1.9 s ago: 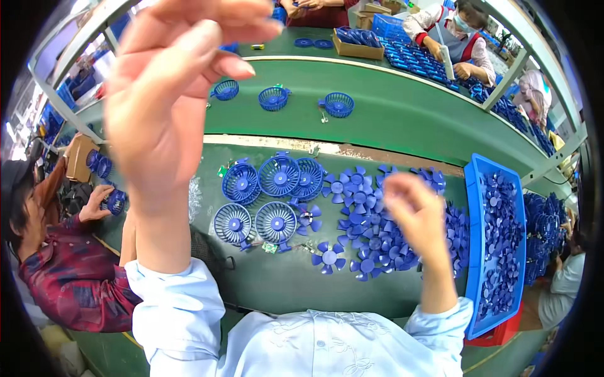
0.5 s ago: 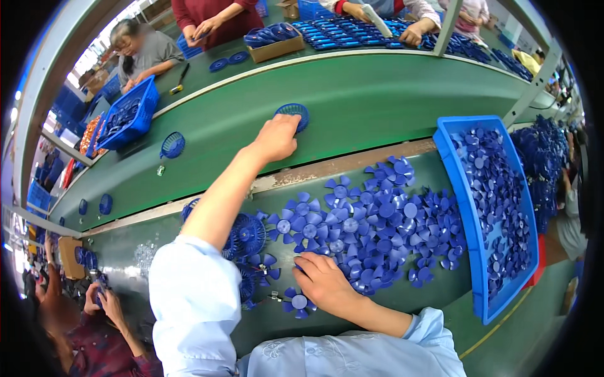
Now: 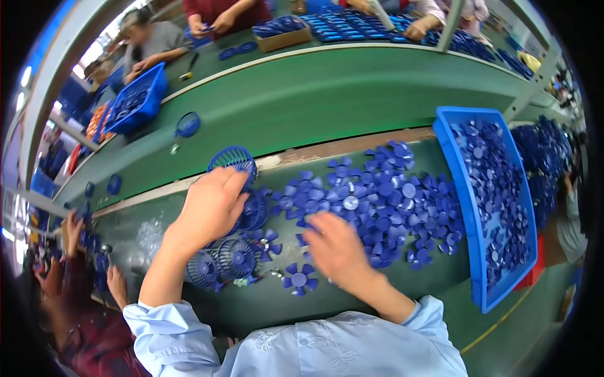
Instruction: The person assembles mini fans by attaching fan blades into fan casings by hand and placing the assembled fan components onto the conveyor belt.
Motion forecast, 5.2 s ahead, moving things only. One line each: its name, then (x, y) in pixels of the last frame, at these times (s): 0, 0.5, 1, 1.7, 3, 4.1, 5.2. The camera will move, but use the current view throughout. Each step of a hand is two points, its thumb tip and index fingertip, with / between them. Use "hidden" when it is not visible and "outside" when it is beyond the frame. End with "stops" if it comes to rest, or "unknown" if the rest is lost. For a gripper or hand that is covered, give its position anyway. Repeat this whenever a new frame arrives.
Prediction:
blue round fan casing: (232, 166) (213, 222) stops
blue round fan casing: (188, 124) (188, 124) (204, 117) (277, 262) (293, 291) (332, 263) (357, 253)
left hand: (244, 198)/(246, 178) (209, 174)/(205, 156) (199, 132)/(202, 118) (265, 300)/(274, 294) (290, 290)/(288, 274) (332, 263)/(335, 240) (350, 257)/(343, 236)
right hand: (314, 250)/(309, 234) (389, 202)/(391, 182) (385, 202)/(390, 188) (325, 305)/(321, 296) (344, 294)/(345, 282) (388, 260)/(395, 244) (353, 263)/(363, 244)

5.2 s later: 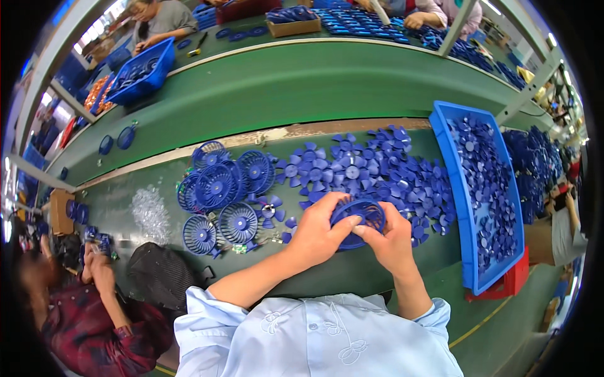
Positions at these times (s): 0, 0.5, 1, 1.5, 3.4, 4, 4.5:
blue round fan casing: (215, 186) (215, 186) (219, 188) (308, 165) (406, 97) stops
blue round fan casing: (357, 221) (419, 97) stops
blue round fan casing: (210, 156) (210, 156) (210, 156) (210, 156) (210, 156) (201, 156) (286, 183)
blue fan blade: hidden hidden (392, 137) (357, 175) hidden hidden hidden
left hand: (354, 219)/(346, 200) (192, 157)/(184, 145) (207, 179)/(203, 171) (279, 152)/(290, 154) (156, 142)/(148, 136) (186, 141)/(187, 140) (283, 169)/(285, 166)
right hand: (354, 228)/(363, 211) (380, 124)/(387, 118) (392, 143)/(397, 129) (362, 190)/(370, 160) (398, 146)/(401, 133) (401, 158)/(404, 154) (404, 143)/(407, 136)

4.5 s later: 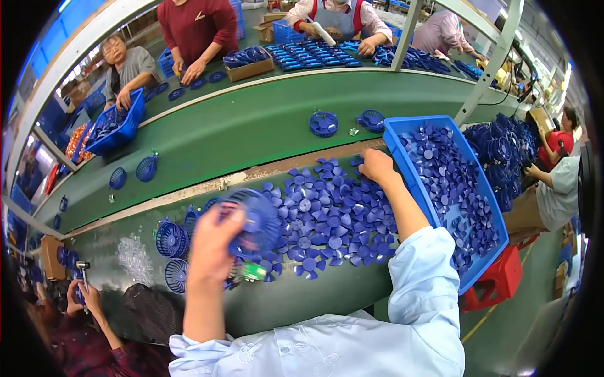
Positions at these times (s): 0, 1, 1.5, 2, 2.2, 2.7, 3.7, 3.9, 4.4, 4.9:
blue round fan casing: (247, 223) (301, 210) (304, 222) (350, 128) stops
blue round fan casing: (146, 169) (146, 169) (146, 169) (172, 158) (178, 156) (183, 152) (297, 235) (300, 234) (299, 236) (286, 224)
blue fan blade: (358, 162) (301, 212) (303, 221) (339, 128) (339, 128) (339, 128) hidden hidden hidden hidden
blue fan blade: hidden hidden hidden hidden hidden (293, 290) (284, 256) (292, 240) (290, 234) (274, 224)
left hand: (238, 212)/(242, 209) (276, 218)/(279, 211) (284, 226)/(276, 213) (182, 145)/(171, 134) (167, 151)/(159, 156) (172, 155)/(174, 154) (272, 219)/(283, 222) (281, 222)/(293, 224) (286, 235)/(290, 231) (277, 224)/(275, 214)
right hand: (365, 167)/(367, 159) (287, 234)/(278, 213) (289, 230)/(294, 214) (319, 168)/(322, 152) (334, 170)/(332, 161) (300, 288)/(289, 279) (292, 277)/(299, 256) (295, 259)/(301, 241) (297, 245)/(305, 234) (297, 241)/(308, 220)

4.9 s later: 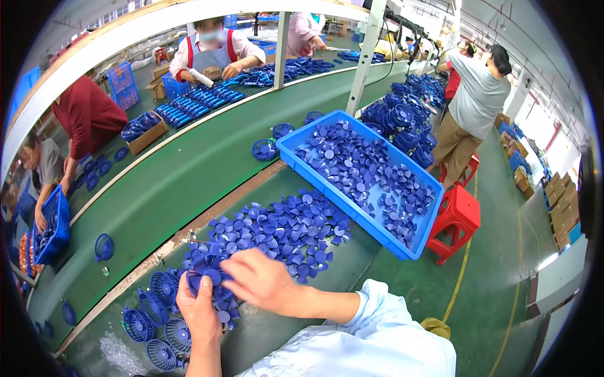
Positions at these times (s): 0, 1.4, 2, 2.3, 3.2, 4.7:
blue round fan casing: (205, 277) (254, 132) stops
blue round fan casing: (104, 247) (115, 235) (124, 216) (161, 289) (167, 288) (224, 278)
blue fan blade: hidden hidden (254, 213) (251, 251) (262, 326) (231, 273)
left hand: (207, 278)/(202, 270) (109, 231)/(98, 230) (116, 221)/(118, 217) (167, 263)/(178, 259) (185, 275)/(184, 261) (228, 273)/(219, 264)
right hand: (229, 285)/(228, 264) (255, 205)/(254, 197) (260, 214)/(259, 207) (260, 244)/(262, 238) (265, 326)/(257, 318) (241, 275)/(233, 248)

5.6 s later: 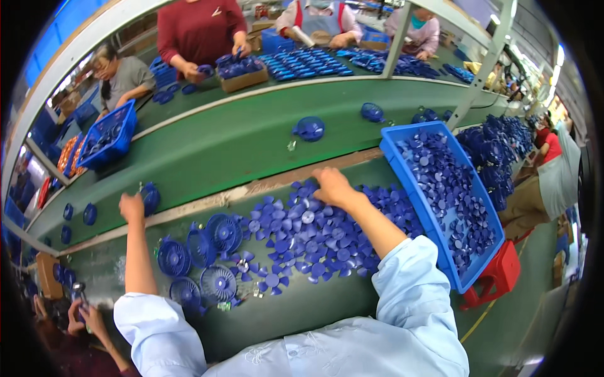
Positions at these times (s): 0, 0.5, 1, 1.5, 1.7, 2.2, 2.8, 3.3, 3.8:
blue round fan casing: (148, 199) (146, 182) (270, 223) (283, 232) (282, 232) (286, 231) (300, 183) (318, 128) (318, 128)
blue round fan casing: (199, 247) (199, 247) (199, 247) (199, 247) (199, 247) (199, 247) (199, 247) (200, 257) (239, 221)
blue fan blade: hidden hidden (302, 301) (306, 308) (304, 267) (286, 230) (301, 182) hidden hidden
left hand: (137, 192)/(129, 196) (138, 186)/(141, 187) (265, 221)/(268, 204) (277, 219)/(289, 215) (274, 216)/(288, 214) (287, 227)/(282, 212) (244, 221)/(238, 193) (191, 241)/(198, 231) (228, 205)/(239, 203)
right hand: (319, 193)/(317, 177) (310, 291)/(301, 282) (308, 305)/(302, 295) (318, 315)/(305, 302) (312, 279)/(306, 253) (307, 242)/(311, 217) (308, 186)/(312, 188) (303, 199)/(300, 179) (326, 189)/(328, 177)

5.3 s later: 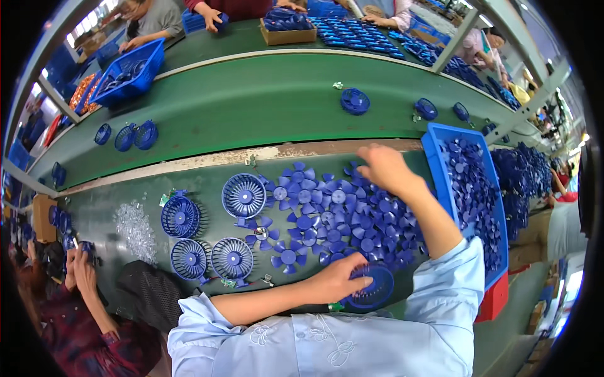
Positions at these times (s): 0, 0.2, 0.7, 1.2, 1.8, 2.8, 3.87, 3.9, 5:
blue round fan casing: (369, 286) (375, 263) (351, 219) (346, 237) (333, 232) (317, 73) stops
blue round fan casing: hidden hidden hidden hidden hidden (251, 174) (310, 186) (310, 187) (359, 143)
blue fan blade: (355, 171) (348, 170) (328, 208) (317, 210) (330, 214) hidden hidden hidden hidden
blue fan blade: hidden hidden hidden hidden hidden (360, 152) (304, 188) (304, 189) (359, 143)
left hand: (369, 284)/(366, 272) (350, 249)/(352, 235) (296, 187)/(307, 188) (323, 207)/(319, 195) (322, 211)/(314, 191) (234, 156)/(248, 157) (305, 185)/(307, 176) (307, 187)/(308, 176) (308, 197)/(301, 170)
right hand: (362, 170)/(364, 158) (351, 179)/(358, 169) (339, 221)/(351, 200) (329, 231)/(338, 210) (333, 219)/(335, 206) (362, 166)/(365, 159) (310, 202)/(314, 180) (311, 202)/(317, 180) (363, 142)/(365, 146)

